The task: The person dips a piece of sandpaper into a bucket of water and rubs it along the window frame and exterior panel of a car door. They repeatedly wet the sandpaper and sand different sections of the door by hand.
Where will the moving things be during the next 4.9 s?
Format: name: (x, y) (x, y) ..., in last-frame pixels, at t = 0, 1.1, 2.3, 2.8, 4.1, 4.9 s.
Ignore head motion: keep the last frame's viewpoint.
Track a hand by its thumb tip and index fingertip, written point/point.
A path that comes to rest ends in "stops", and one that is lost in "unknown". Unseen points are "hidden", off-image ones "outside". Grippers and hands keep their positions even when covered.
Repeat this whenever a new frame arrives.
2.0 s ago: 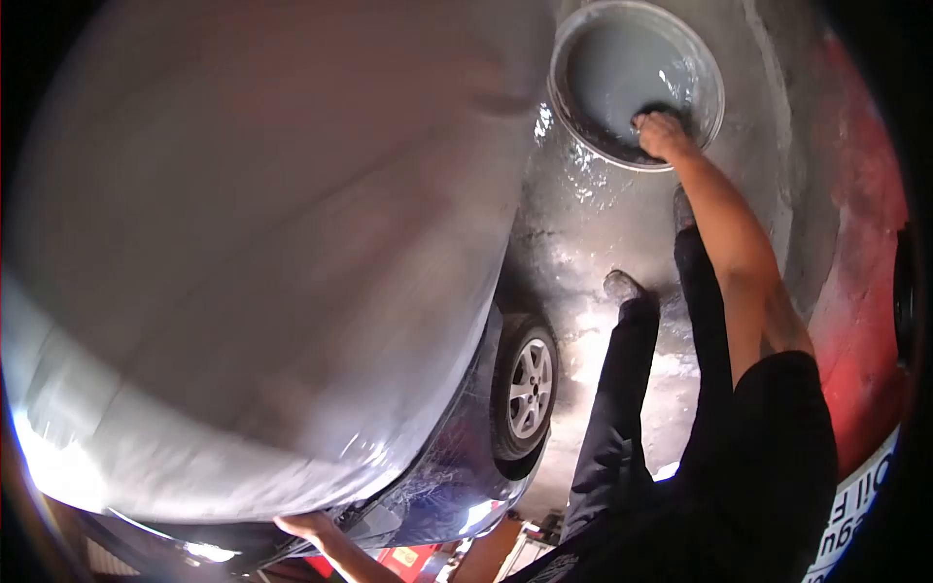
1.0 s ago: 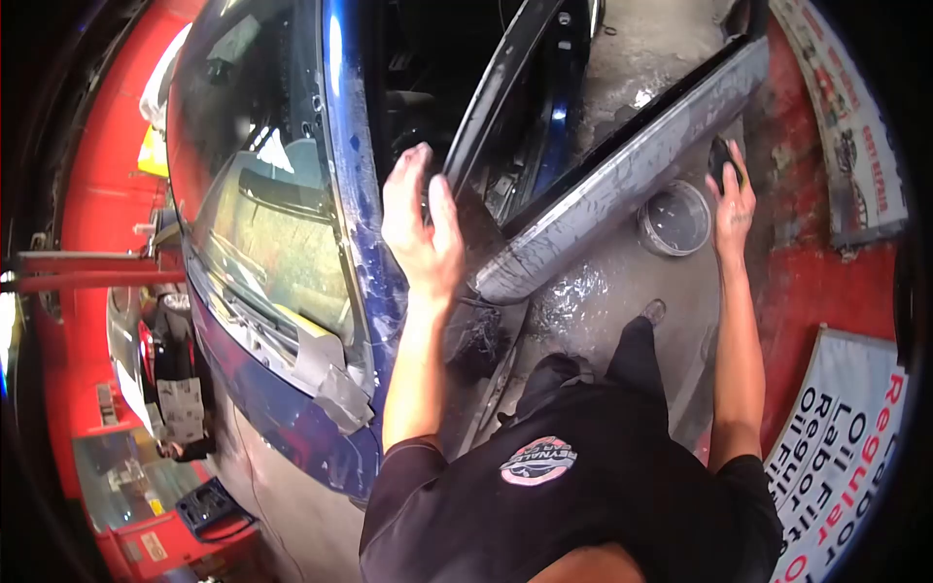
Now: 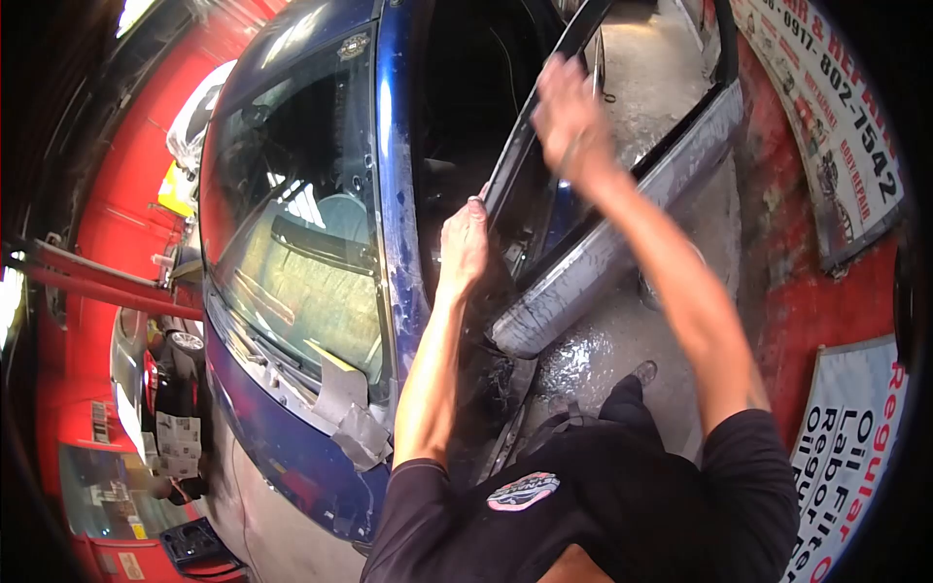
gray primed car door: (627, 226) (624, 244) (611, 249) stops
left hand: (476, 197)/(487, 194) (431, 195)/(484, 201) (428, 192)/(481, 182) (425, 193)/(478, 180) stops
right hand: (541, 111)/(543, 73) (506, 223)/(504, 180) (496, 278)/(471, 251) (505, 255)/(486, 214) (488, 283)/(464, 254) (502, 254)/(482, 215)

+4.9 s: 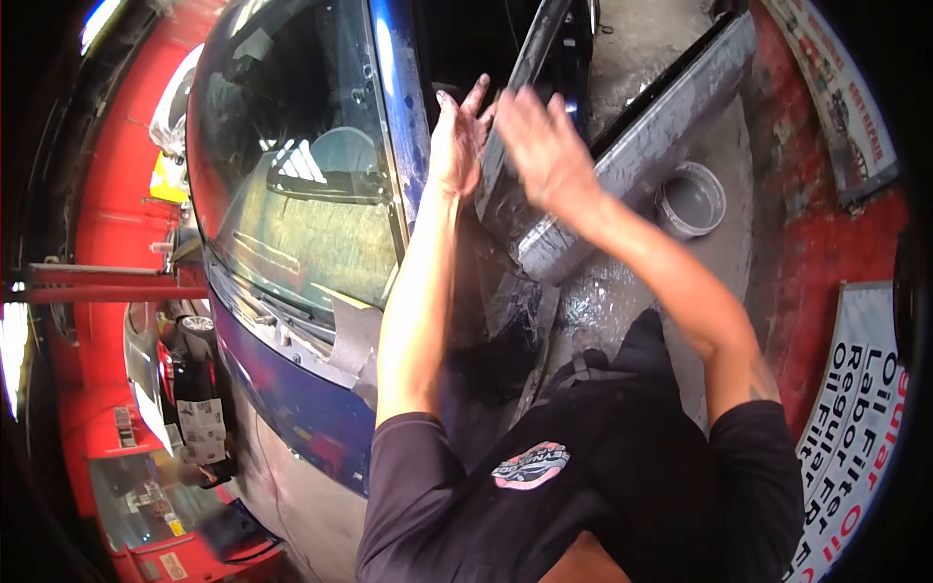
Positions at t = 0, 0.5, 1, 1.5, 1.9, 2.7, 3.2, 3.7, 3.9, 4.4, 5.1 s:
dark folded sandpaper: hidden hidden hidden hidden hidden (505, 141) (528, 110) (521, 123) (520, 116) outside (564, 7)
gray primed car door: (644, 146) (650, 145) (648, 156) (645, 167) (651, 163) (658, 165) (655, 175) (649, 176) (653, 167) (662, 161) (682, 140)
left hand: (440, 93)/(487, 80) (439, 91)/(490, 79) (444, 90)/(493, 80) (448, 89)/(495, 80) (450, 89)/(495, 81) (448, 93)/(492, 86) (444, 97)/(495, 95) (445, 97)/(490, 97) (453, 97)/(490, 97) (458, 102)/(494, 102) (483, 115)/(494, 107)
right hand: (528, 155)/(502, 113) (543, 128)/(514, 88) (502, 202)/(492, 164) (513, 174)/(508, 128) (505, 173)/(505, 129) (486, 189)/(501, 143) (506, 160)/(538, 107) (505, 160)/(541, 110) (515, 147)/(542, 101) (557, 33)/(584, 4) (561, 31)/(578, 5)

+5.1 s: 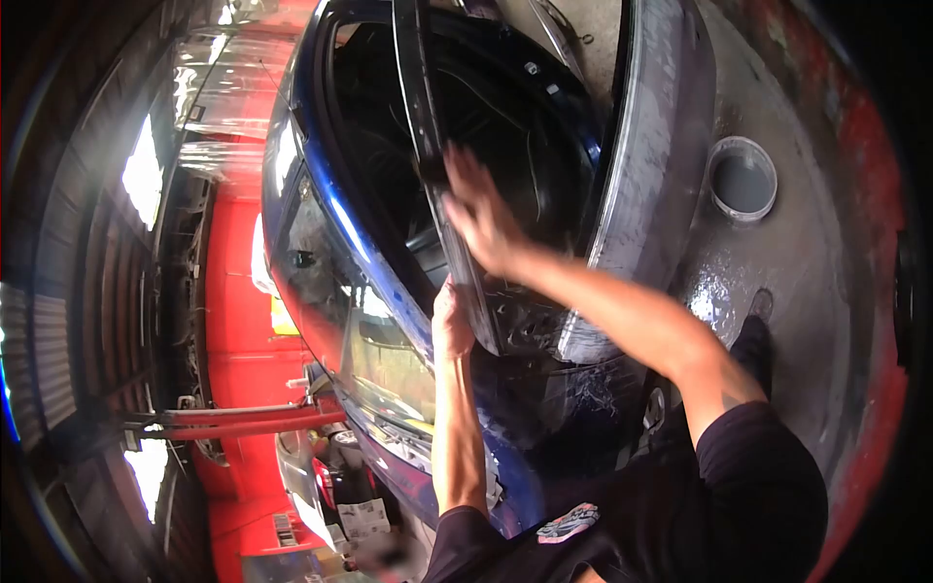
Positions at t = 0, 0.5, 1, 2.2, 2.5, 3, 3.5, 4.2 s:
dark folded sandpaper: (434, 172) (434, 115) (461, 245) (432, 149) outside (403, 11) outside outside
gray primed car door: (649, 182) (650, 184) (639, 217) (653, 144) (653, 71) (656, 58) (654, 24) (650, 50)
left hand: (445, 290)/(462, 264) (454, 289)/(466, 261) (442, 285)/(462, 263) (405, 205)/(443, 189) (400, 144)/(440, 141) (389, 115)/(409, 129) (403, 69)/(427, 87) (411, 72)/(425, 90)
right hand: (444, 201)/(448, 152) (436, 127)/(427, 96) (467, 275)/(464, 233) (439, 182)/(443, 134) (407, 7)/outside (403, 33)/(415, 5) outside outside

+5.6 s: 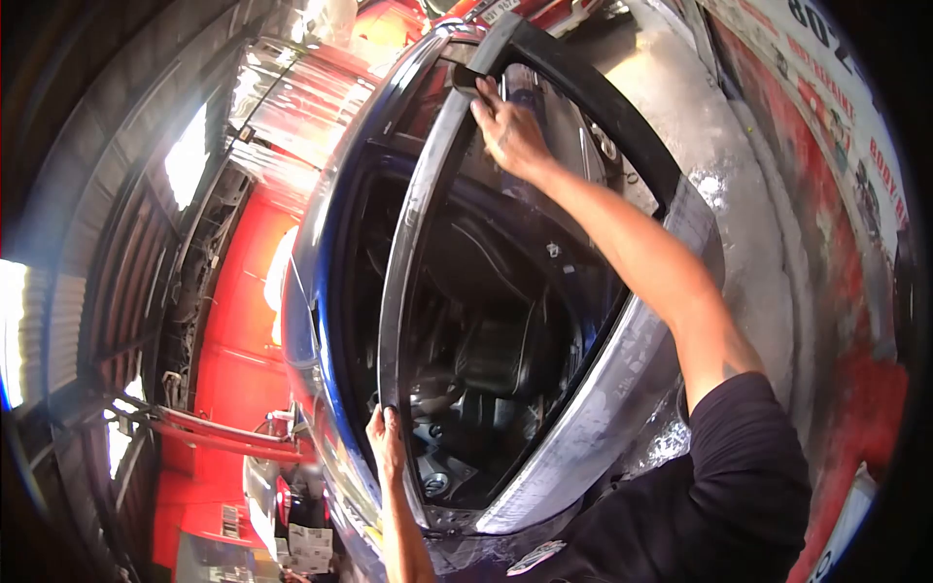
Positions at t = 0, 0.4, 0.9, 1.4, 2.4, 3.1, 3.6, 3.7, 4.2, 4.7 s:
dark folded sandpaper: (469, 82) (515, 94) (450, 143) (457, 113) (465, 81) (460, 95) (475, 58) (453, 101) (462, 76) (464, 77)
gray primed car door: (627, 372) (628, 378) (633, 416) (616, 409) (626, 379) (617, 383) (605, 390) (608, 397) (611, 379) (604, 388)
left hand: (390, 405)/(400, 411) (390, 406)/(401, 411) (389, 359)/(405, 365) (390, 355)/(403, 368) (389, 350)/(400, 365) (385, 351)/(397, 365) stops
right hand: (473, 111)/(480, 88) (511, 105)/(521, 92) (438, 184)/(464, 132) (440, 135)/(475, 102) (454, 117)/(465, 92) (447, 121)/(473, 91) (456, 77)/(478, 69) (429, 129)/(461, 98) (447, 100)/(477, 77) (444, 95)/(466, 85)

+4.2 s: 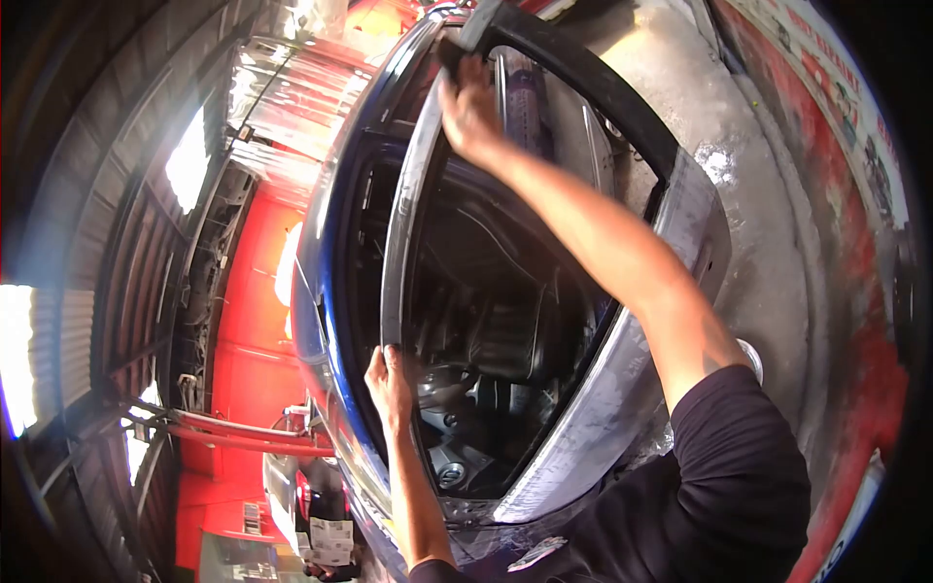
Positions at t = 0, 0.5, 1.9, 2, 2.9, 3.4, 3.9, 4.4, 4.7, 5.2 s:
dark folded sandpaper: (452, 57) (454, 57) (457, 53) (474, 26) (397, 254) (391, 368) (388, 361) (392, 375) (410, 462) (392, 419)
gray primed car door: (624, 364) (618, 373) (624, 371) (627, 366) (645, 348) (634, 368) (629, 378) (630, 384) (616, 402) (618, 403)
left hand: (389, 343)/(399, 360) (388, 343)/(398, 361) (389, 344)/(399, 364) (390, 344)/(400, 364) (391, 344)/(402, 360) (384, 393)/(403, 377) (371, 398)/(400, 378) (370, 425)/(399, 406) (363, 433)/(399, 413) (366, 431)/(400, 416)
right hand: (437, 82)/(468, 57) (434, 77)/(457, 65) (445, 74)/(470, 55) (459, 35)/(478, 29) (388, 294)/(410, 244) (395, 396)/(401, 356) (392, 396)/(397, 360) (396, 414)/(404, 377) (411, 481)/(416, 453) (397, 446)/(398, 419)

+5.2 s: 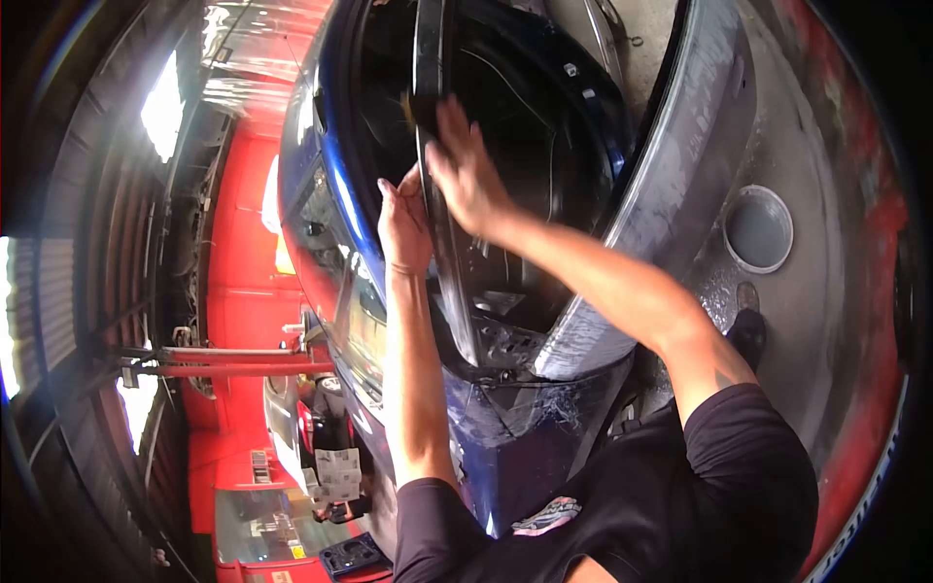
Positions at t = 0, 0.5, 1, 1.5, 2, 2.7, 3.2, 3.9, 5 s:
dark folded sandpaper: (423, 114) (426, 100) (452, 280) outside (587, 92) (627, 126) (628, 128) (779, 224) (786, 204)
gray primed car door: (663, 219) (666, 215) (653, 227) (650, 237) (679, 199) (673, 194) (675, 202) (669, 180) (669, 180)
left hand: (376, 180)/(423, 158) (384, 177)/(426, 161) (415, 181)/(431, 158) (424, 180)/(432, 164) (447, 137)/(415, 133) outside (473, 304)/(430, 290) (786, 261)/(785, 260) (772, 209)/(767, 213)
right hand: (427, 162)/(430, 117) (430, 137)/(440, 90) (454, 318)/(458, 270) (448, 2)/(451, 19) (609, 114)/(597, 86) (666, 136)/(633, 105) (654, 133)/(633, 113) (785, 237)/(776, 221) (786, 201)/(781, 203)

